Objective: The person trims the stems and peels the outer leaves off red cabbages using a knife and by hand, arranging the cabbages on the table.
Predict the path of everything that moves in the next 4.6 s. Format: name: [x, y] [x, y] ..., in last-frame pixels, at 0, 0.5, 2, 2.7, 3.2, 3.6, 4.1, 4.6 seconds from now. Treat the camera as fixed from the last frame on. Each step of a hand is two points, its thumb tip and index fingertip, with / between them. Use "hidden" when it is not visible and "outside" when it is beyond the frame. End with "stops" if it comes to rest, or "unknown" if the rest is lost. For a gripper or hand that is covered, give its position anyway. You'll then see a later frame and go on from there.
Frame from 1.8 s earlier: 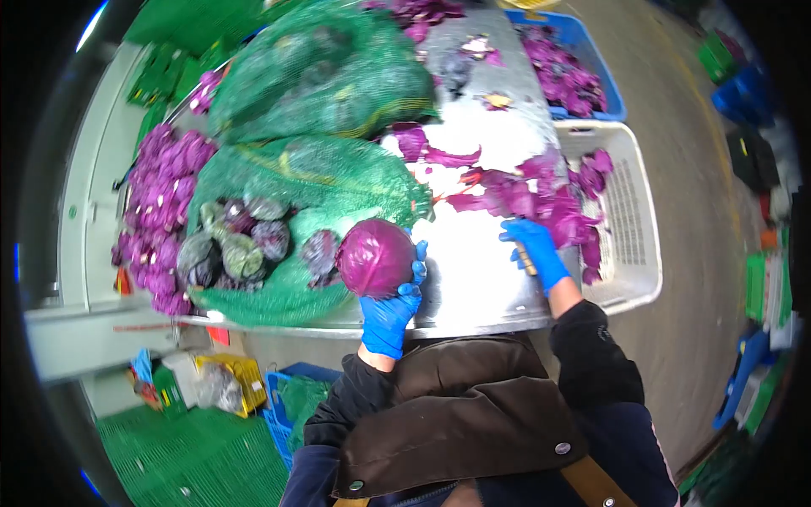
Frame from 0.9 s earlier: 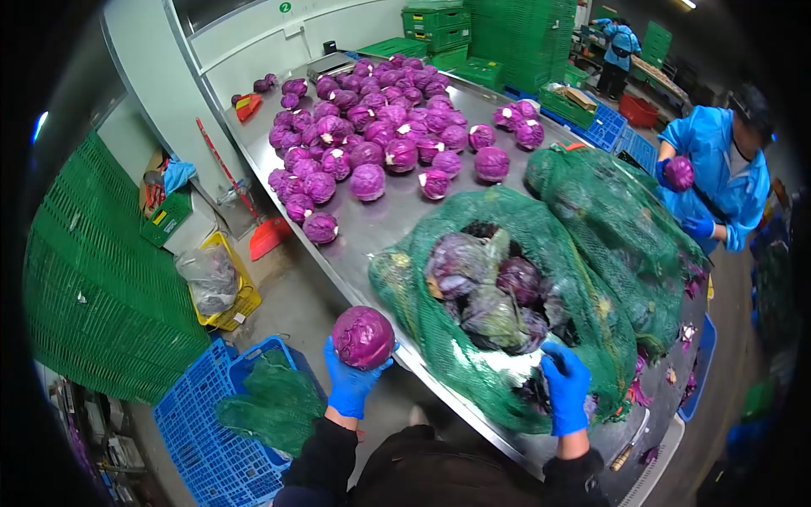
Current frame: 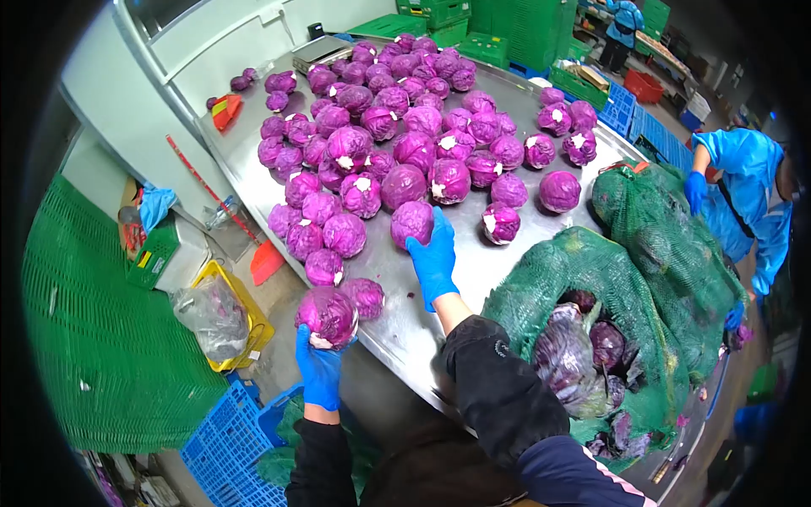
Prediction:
glossy red cabbage: [327, 317] [314, 274] [355, 173] [342, 208] [332, 210] [332, 217] [351, 230] [301, 193]
trimmed red cabbage: [413, 224] [400, 202] [400, 202] [400, 202] [400, 202] [400, 202] [400, 202] [414, 224]
trimmed red cabbage: [403, 186] [398, 185] [364, 198] stops
left hand: [299, 326]/[312, 308] [285, 278]/[303, 269] [318, 175]/[346, 174] [311, 208]/[340, 213] [306, 216]/[329, 215] [299, 215]/[332, 219] [322, 220]/[347, 220] [299, 194]/[285, 176]
right hand: [407, 240]/[438, 207] [390, 186]/[412, 161] [344, 194]/[372, 140] [345, 211]/[350, 192] [342, 214]/[344, 197] [356, 201]/[352, 204] [363, 222]/[356, 233] [401, 246]/[446, 218]

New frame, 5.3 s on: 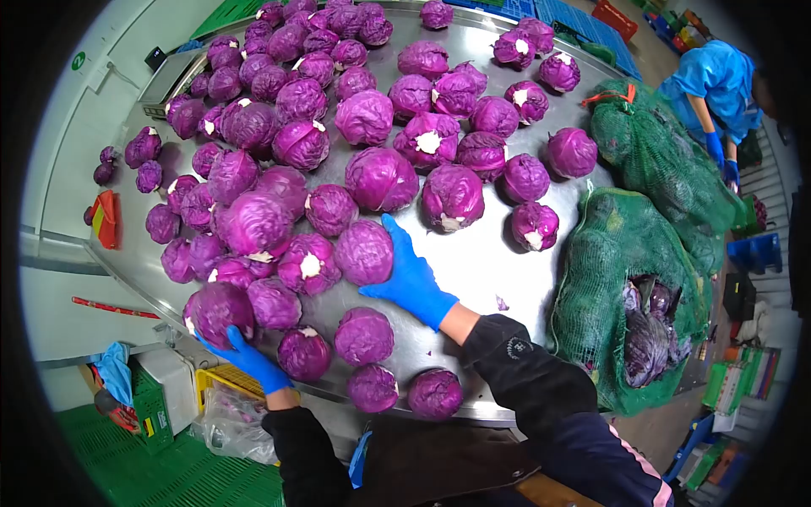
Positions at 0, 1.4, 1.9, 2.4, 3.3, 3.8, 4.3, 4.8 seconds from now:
large red cabbage: [381, 179] [389, 175] [336, 220] [194, 271] [202, 365] [320, 416] [216, 342] [164, 323]
trimmed red cabbage: [365, 251] [193, 194] stops
trimmed red cabbage: [452, 198] [452, 198] [400, 221] [261, 297] [261, 297] [261, 297] hidden hidden
trimmed red cabbage: [533, 226] [521, 233] [449, 256] [320, 343] [320, 343] [320, 343] hidden hidden
trimmed red cabbage: [525, 177] [523, 179] [451, 180] [286, 174] [249, 169] stops
trimmed red cabbage: [435, 393] [435, 393] [435, 393] [435, 393] [435, 393] [408, 378] [240, 271] [203, 266]
left hand: [226, 326]/[201, 331] [405, 197]/[373, 141] [330, 236]/[306, 195] [171, 289]/[174, 277] [215, 375]/[184, 363] [297, 434]/[294, 408] [230, 342]/[196, 343] [169, 325]/[153, 320]
right hand: [364, 291]/[391, 217] [539, 197]/[556, 178] [452, 190]/[470, 157] [257, 179]/[300, 153] [404, 359]/[403, 299] [403, 413]/[424, 335] [231, 304]/[247, 241] [204, 293]/[208, 235]

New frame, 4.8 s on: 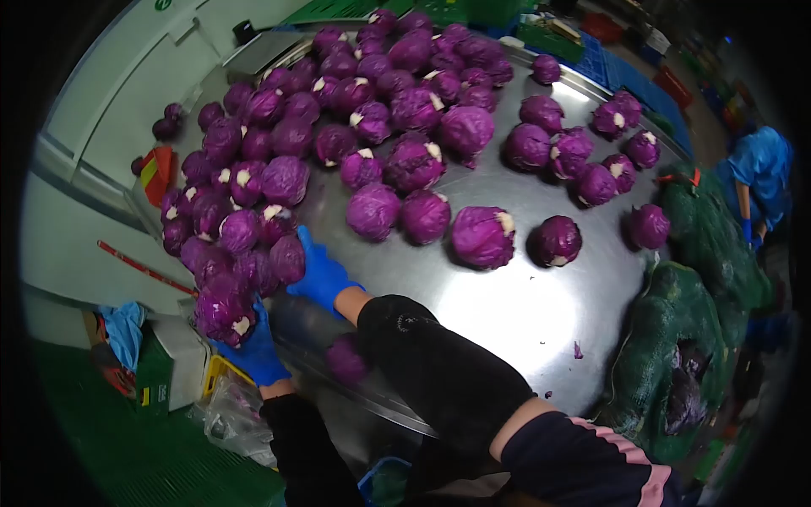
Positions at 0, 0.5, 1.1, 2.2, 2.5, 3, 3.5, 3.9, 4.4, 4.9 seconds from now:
large red cabbage: [226, 308] [295, 410] [477, 320] [400, 356] [414, 371] [480, 385] [474, 390] [483, 405] [492, 409] [526, 397]
trimmed red cabbage: [648, 226] [644, 225] [544, 219] [349, 105] [336, 105] [336, 105] [336, 105] [336, 105] [336, 105] hidden
trimmed red cabbage: [347, 359] [347, 359] [347, 359] [347, 359] [347, 359] [252, 304] hidden hidden hidden hidden
trimmed red cabbage: [483, 237] [483, 237] [483, 237] [483, 237] [483, 237] [483, 237] [351, 234] [320, 219] hidden hidden
trimmed red cabbage: [555, 241] [555, 241] [555, 241] [555, 241] [555, 241] [555, 241] [555, 241] [555, 241] [408, 213] hidden
left hand: [238, 314]/[212, 301] [324, 407]/[275, 412] [434, 311]/[458, 292] [356, 365]/[370, 338] [359, 404]/[359, 365] [261, 318]/[240, 290] [373, 253]/[363, 204] [309, 219]/[298, 203] [421, 234]/[429, 191] [270, 192]/[267, 183]
right hand: [285, 288]/[305, 227] [643, 215]/[676, 193] [540, 220]/[579, 209] [355, 179]/[357, 143] [434, 338]/[392, 334] [512, 351]/[474, 358] [509, 362]/[473, 363] [519, 377]/[486, 378] [531, 381]/[498, 382] [568, 379]/[540, 369]

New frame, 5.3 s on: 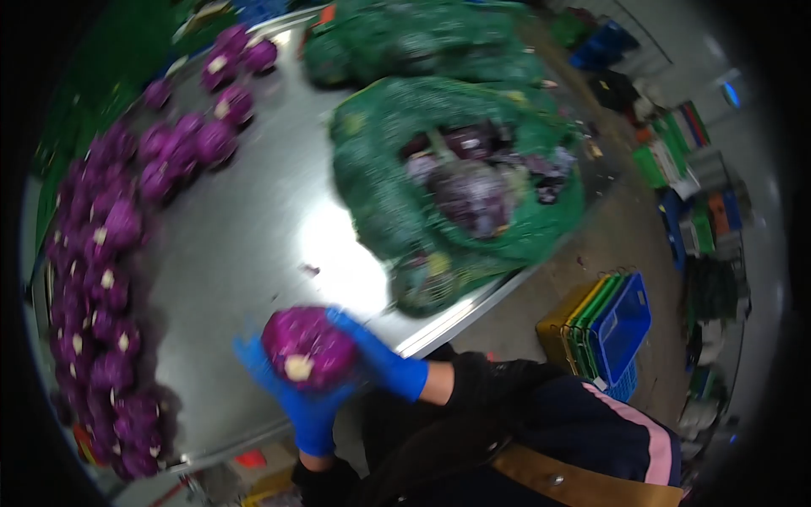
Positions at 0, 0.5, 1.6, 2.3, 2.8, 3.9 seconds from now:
knife: hidden [682, 170] [593, 129] [623, 137] [622, 138] [628, 136]
large red cabbage: [310, 346] [601, 225] [630, 146] [601, 146] [601, 142] [611, 148]
left hand: [349, 378]/[251, 343] [577, 259]/[550, 225] [644, 159]/[611, 129] [608, 161]/[591, 131] [609, 154]/[592, 128] [614, 164]/[598, 130]
right hand: [332, 314]/[312, 316] [644, 247]/[627, 208] [588, 143]/[591, 136] [615, 158]/[611, 152] [613, 158]/[609, 143] [616, 144]/[607, 128]

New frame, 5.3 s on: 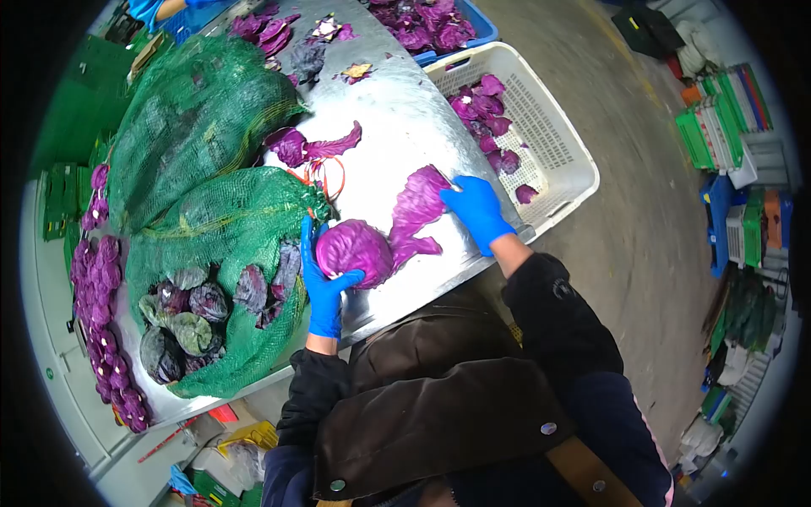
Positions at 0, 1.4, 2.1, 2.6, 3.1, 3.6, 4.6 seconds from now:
knife: [454, 189] [294, 248] [286, 240] [262, 257] [267, 313] [224, 253] [409, 213]
large red cabbage: [354, 253] [228, 322] [173, 400] [105, 406] [105, 406] hidden hidden
dark leafy red cabbage: [161, 354] [161, 354] [161, 354] [161, 354] [157, 356] [259, 284] [381, 209]
purple cabbage leaf: [422, 196] [406, 109] stops
left hand: [371, 277]/[310, 223] [215, 334]/[227, 295] [175, 416]/[175, 402] [125, 392]/[121, 379] [162, 363]/[135, 360] [227, 314]/[226, 278] [400, 227]/[367, 176]
right hand: [442, 192]/[450, 189] [291, 274]/[283, 238] [287, 263]/[290, 261] [265, 279]/[267, 276] [263, 324]/[258, 315] [258, 322]/[252, 255] [413, 225]/[422, 226]

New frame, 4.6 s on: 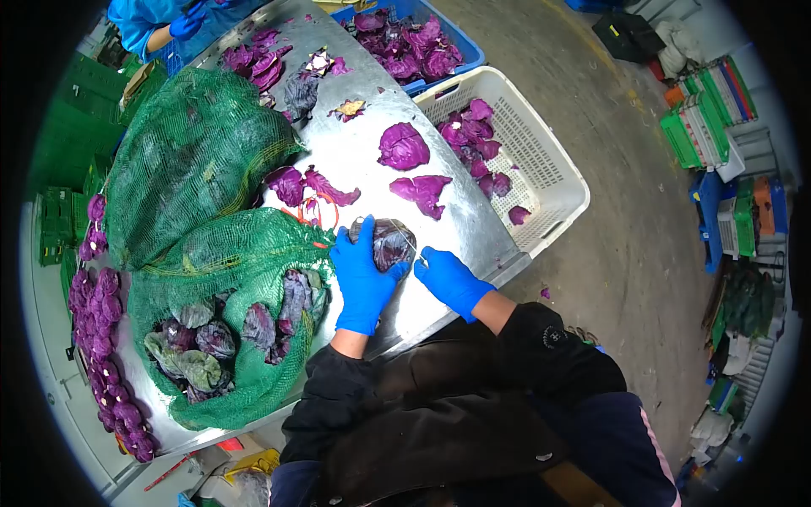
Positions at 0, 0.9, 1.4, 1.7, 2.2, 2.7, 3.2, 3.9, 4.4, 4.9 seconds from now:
knife: [411, 248] [454, 242] [474, 204] [465, 187] [470, 200] [450, 193] [451, 225] [444, 216] [428, 238] [459, 181]
dark leafy red cabbage: [384, 247] [408, 250] [411, 242] [407, 243] [421, 246] [412, 250] [402, 249] [419, 250] [422, 256] [407, 269]
left hand: [403, 264]/[370, 218] [372, 275]/[333, 257] [423, 248]/[388, 222] [401, 264]/[376, 236] [445, 261]/[397, 215] [438, 270]/[383, 231] [411, 262]/[373, 226] [411, 273]/[379, 220] [447, 278]/[400, 227] [433, 289]/[372, 258]
right hand: [415, 261]/[423, 260] [446, 254]/[442, 209] [463, 222]/[460, 197] [459, 201]/[462, 184] [478, 194]/[484, 171] [451, 201]/[447, 188] [448, 235]/[451, 225] [434, 228]/[429, 218] [432, 249]/[428, 217] [465, 204]/[485, 161]

